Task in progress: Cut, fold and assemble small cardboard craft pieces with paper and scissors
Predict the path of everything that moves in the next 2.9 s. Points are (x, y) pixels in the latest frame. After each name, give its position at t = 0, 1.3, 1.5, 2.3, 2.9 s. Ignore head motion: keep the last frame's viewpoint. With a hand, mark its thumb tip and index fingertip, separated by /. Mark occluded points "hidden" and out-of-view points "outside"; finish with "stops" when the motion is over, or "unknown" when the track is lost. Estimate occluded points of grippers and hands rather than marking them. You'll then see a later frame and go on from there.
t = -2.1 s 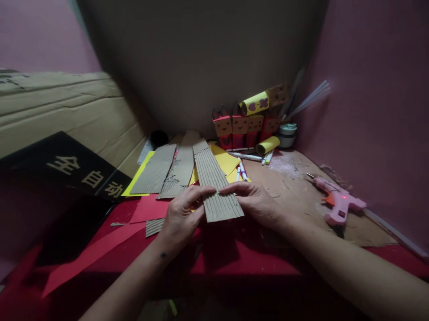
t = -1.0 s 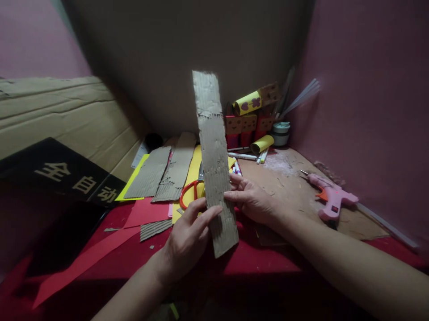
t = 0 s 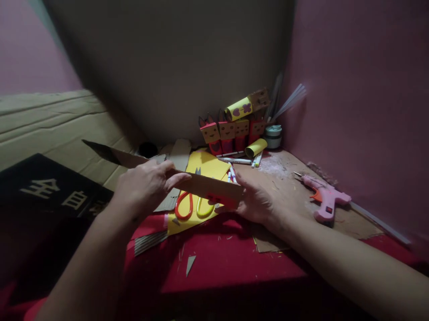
long corrugated cardboard strip with red label: (176, 177) (196, 171) (196, 168) (193, 172) (219, 213)
right hand: (231, 175)/(213, 183) (227, 197)/(217, 176) (227, 196)/(218, 178) (224, 202)/(215, 194) (241, 246)/(230, 248)

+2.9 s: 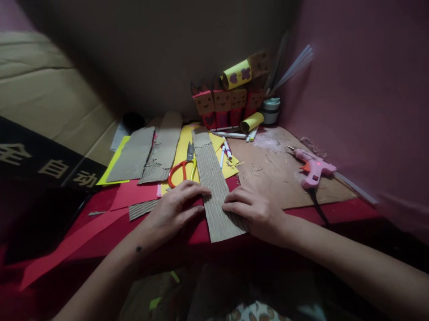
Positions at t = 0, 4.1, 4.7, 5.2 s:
long corrugated cardboard strip with red label: (212, 181) (226, 154) stops
right hand: (232, 209)/(221, 211) (225, 163)/(223, 170) (223, 166)/(225, 174) (223, 163)/(223, 170)

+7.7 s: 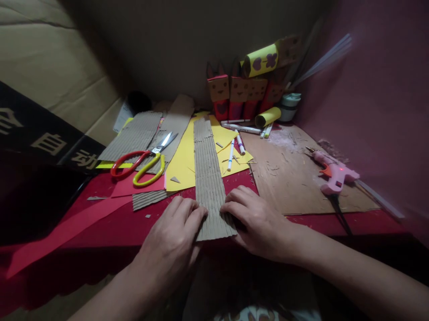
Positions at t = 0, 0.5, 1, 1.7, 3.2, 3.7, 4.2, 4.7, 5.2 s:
long corrugated cardboard strip with red label: (209, 175) (208, 167) (206, 165) (204, 165) (203, 161) (202, 161) (202, 162) (202, 161) (193, 136)
left hand: (193, 231)/(208, 222) (212, 203)/(192, 220) (209, 210)/(191, 225) (207, 205)/(191, 211) (218, 235)/(208, 206) (214, 234)/(207, 208) (198, 211)/(203, 205) (199, 200)/(192, 180) (191, 195)/(189, 198)
right hand: (233, 223)/(221, 214) (218, 200)/(225, 208) (219, 201)/(231, 207) (215, 200)/(231, 199) (219, 219)/(210, 218) (222, 216)/(211, 216) (220, 199)/(216, 178) (210, 196)/(216, 191) (196, 194)/(207, 189)

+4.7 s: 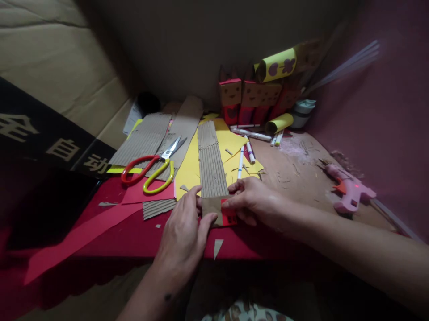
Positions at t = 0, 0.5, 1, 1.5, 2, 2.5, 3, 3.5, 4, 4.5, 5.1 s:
long corrugated cardboard strip with red label: (213, 171) (208, 148) (209, 145) (210, 140) (214, 138) (221, 130) (213, 126) (213, 123) (210, 103) (195, 111) (209, 129)
left hand: (210, 212)/(202, 189) (203, 208)/(201, 211) (216, 194)/(205, 195) (219, 193)/(202, 192) (220, 191)/(204, 191) (220, 182)/(212, 176) (221, 198)/(220, 204) (220, 198)/(222, 199) (227, 192)/(226, 186) (213, 182)/(213, 193) (225, 196)/(217, 206)
right hand: (221, 208)/(228, 204) (210, 210)/(220, 203) (219, 195)/(214, 186) (222, 192)/(221, 186) (221, 185)/(228, 187) (223, 176)/(226, 181) (221, 182)/(227, 190) (220, 180)/(229, 187) (219, 189)/(217, 185) (213, 199)/(223, 210) (218, 207)/(224, 208)

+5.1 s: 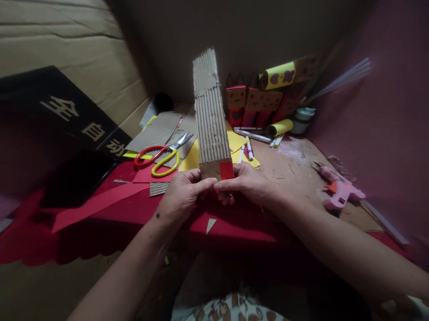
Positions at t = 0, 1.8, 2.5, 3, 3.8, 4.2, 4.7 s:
long corrugated cardboard strip with red label: (211, 120) (217, 126) (222, 125) (227, 121) (222, 113) (220, 104) (220, 107)
left hand: (220, 179)/(213, 188) (230, 191)/(221, 180) (241, 187)/(230, 175) (229, 184)/(219, 164) (229, 166)/(223, 160) (225, 168)/(222, 157) (224, 169)/(220, 158)
right hand: (213, 186)/(218, 190) (222, 168)/(226, 174) (222, 167)/(224, 171) (229, 165)/(230, 169) (229, 164)/(223, 161) stops

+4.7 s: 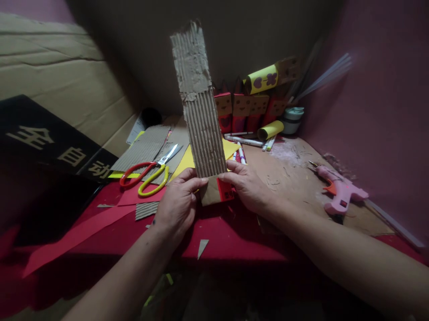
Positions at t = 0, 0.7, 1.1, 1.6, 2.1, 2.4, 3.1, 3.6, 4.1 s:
long corrugated cardboard strip with red label: (201, 119) (230, 101) (318, 154) (323, 78) (214, 113) (215, 118) (219, 124) (221, 122) (219, 128)
left hand: (213, 183)/(208, 172) (216, 183)/(214, 171) (212, 191)/(215, 181) (217, 178)/(217, 177) (216, 172)/(214, 177) (215, 160)/(210, 171) (225, 160)/(223, 166) (221, 159)/(219, 167) (223, 162)/(219, 166)
right hand: (220, 180)/(210, 171) (217, 177)/(216, 169) (222, 175)/(227, 172) (230, 173)/(225, 173) (217, 170)/(212, 167) (219, 171)/(213, 165) (223, 163)/(225, 169) (222, 159)/(222, 168) (223, 164)/(226, 171)

